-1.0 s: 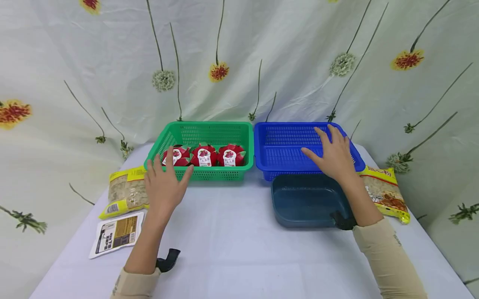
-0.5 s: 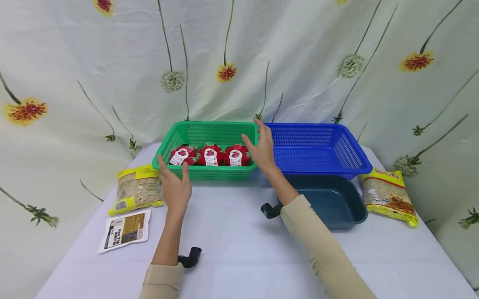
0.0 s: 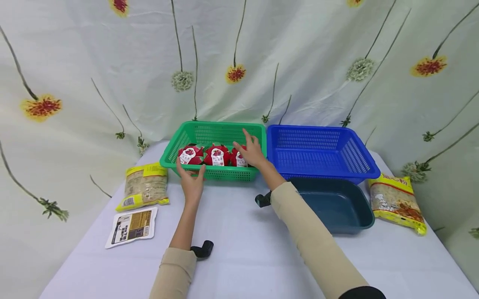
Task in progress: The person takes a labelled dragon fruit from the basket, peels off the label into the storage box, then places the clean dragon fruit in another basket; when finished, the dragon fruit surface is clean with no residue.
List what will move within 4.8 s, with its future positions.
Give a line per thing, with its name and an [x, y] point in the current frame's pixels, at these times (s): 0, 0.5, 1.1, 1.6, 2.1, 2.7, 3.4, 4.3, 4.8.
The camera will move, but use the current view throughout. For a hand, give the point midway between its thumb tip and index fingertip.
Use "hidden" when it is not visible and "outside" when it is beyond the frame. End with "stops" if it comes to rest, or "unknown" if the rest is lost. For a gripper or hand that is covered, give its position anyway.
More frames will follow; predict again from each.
red dragon fruit: [239, 158] [239, 158] [238, 155] [238, 155] [238, 155] [239, 154] [246, 149] [244, 220] [241, 212]
white fruit label: [240, 159] [240, 159] [240, 155] [240, 155] [239, 155] [240, 155] [251, 153] [249, 222] [249, 217]
right hand: [229, 136] [227, 145] [225, 150] [225, 150] [225, 150] [226, 149] [231, 143] [225, 214] [234, 207]

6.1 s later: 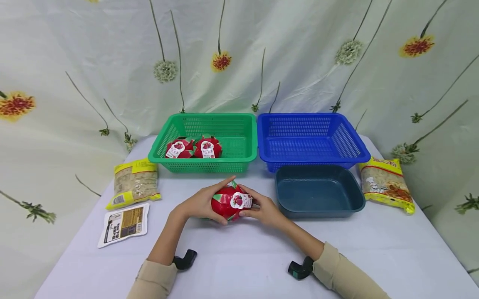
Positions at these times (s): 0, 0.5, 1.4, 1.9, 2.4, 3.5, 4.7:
red dragon fruit: [228, 203] [226, 195] [226, 198] [229, 197] [229, 198] [228, 197] [232, 189]
white fruit label: [240, 201] [237, 193] [283, 191] [307, 189] [299, 196] stops
left hand: [222, 198] [218, 193] [220, 195] [220, 195] [220, 195] [220, 195] [224, 182]
right hand: [230, 199] [239, 182] unknown

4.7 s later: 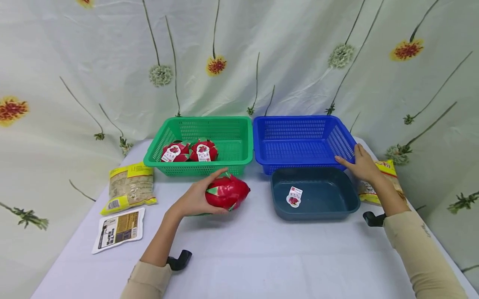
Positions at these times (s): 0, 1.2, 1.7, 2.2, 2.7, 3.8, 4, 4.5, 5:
red dragon fruit: [228, 192] [303, 133] [298, 145] [295, 146] [311, 145] [324, 146] stops
left hand: [220, 185] [295, 127] [290, 137] [284, 136] [299, 139] [298, 133] [263, 120] [159, 142] [167, 160]

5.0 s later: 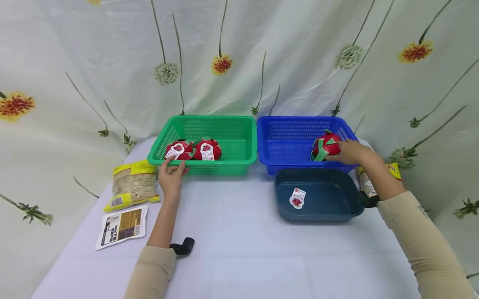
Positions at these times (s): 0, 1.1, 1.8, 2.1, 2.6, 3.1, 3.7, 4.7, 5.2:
red dragon fruit: [207, 150] [205, 151] [224, 125] [239, 164] [241, 218] [232, 201] [231, 199] [229, 202] [230, 197]
white fruit label: [207, 152] [207, 151] [228, 129] [247, 169] [247, 220] [242, 201] [242, 199] [237, 202] [239, 197]
left hand: [171, 158] [169, 160] [169, 160] [169, 159] [169, 159] [169, 159] [177, 159] [223, 200] [223, 196]

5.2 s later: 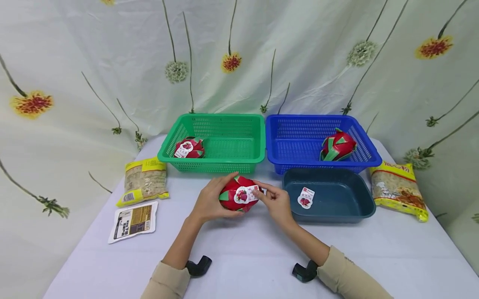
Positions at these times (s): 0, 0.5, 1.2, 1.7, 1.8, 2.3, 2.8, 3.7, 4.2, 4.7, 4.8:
red dragon fruit: [237, 194] [240, 194] [241, 191] [242, 193] [242, 193] [241, 193] [241, 193] [244, 188] [288, 117] [304, 128] [304, 133]
white fruit label: [246, 194] [248, 194] [299, 188] [324, 199] stops
left hand: [231, 193] [233, 191] [232, 190] [232, 190] [232, 190] [232, 190] [232, 191] [232, 181] [272, 114] [290, 120] [291, 125]
right hand: [244, 187] [248, 188] [301, 179] [315, 188] [312, 189] [311, 194] [310, 198] [353, 144] [351, 150] stops

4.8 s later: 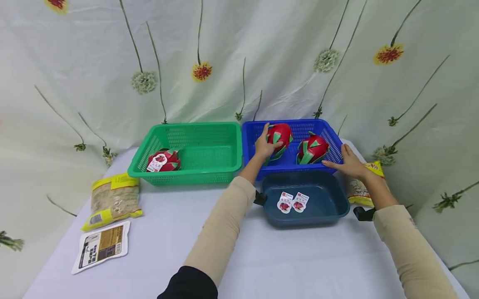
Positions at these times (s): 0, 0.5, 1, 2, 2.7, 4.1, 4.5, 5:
red dragon fruit: [279, 139] [280, 150] [285, 149] stops
red dragon fruit: [163, 161] [163, 161] [163, 161] [163, 161] [163, 161] [161, 161] [165, 160] [194, 128]
left hand: [266, 131] [269, 141] [271, 141] [228, 117] [140, 170] [146, 172] stops

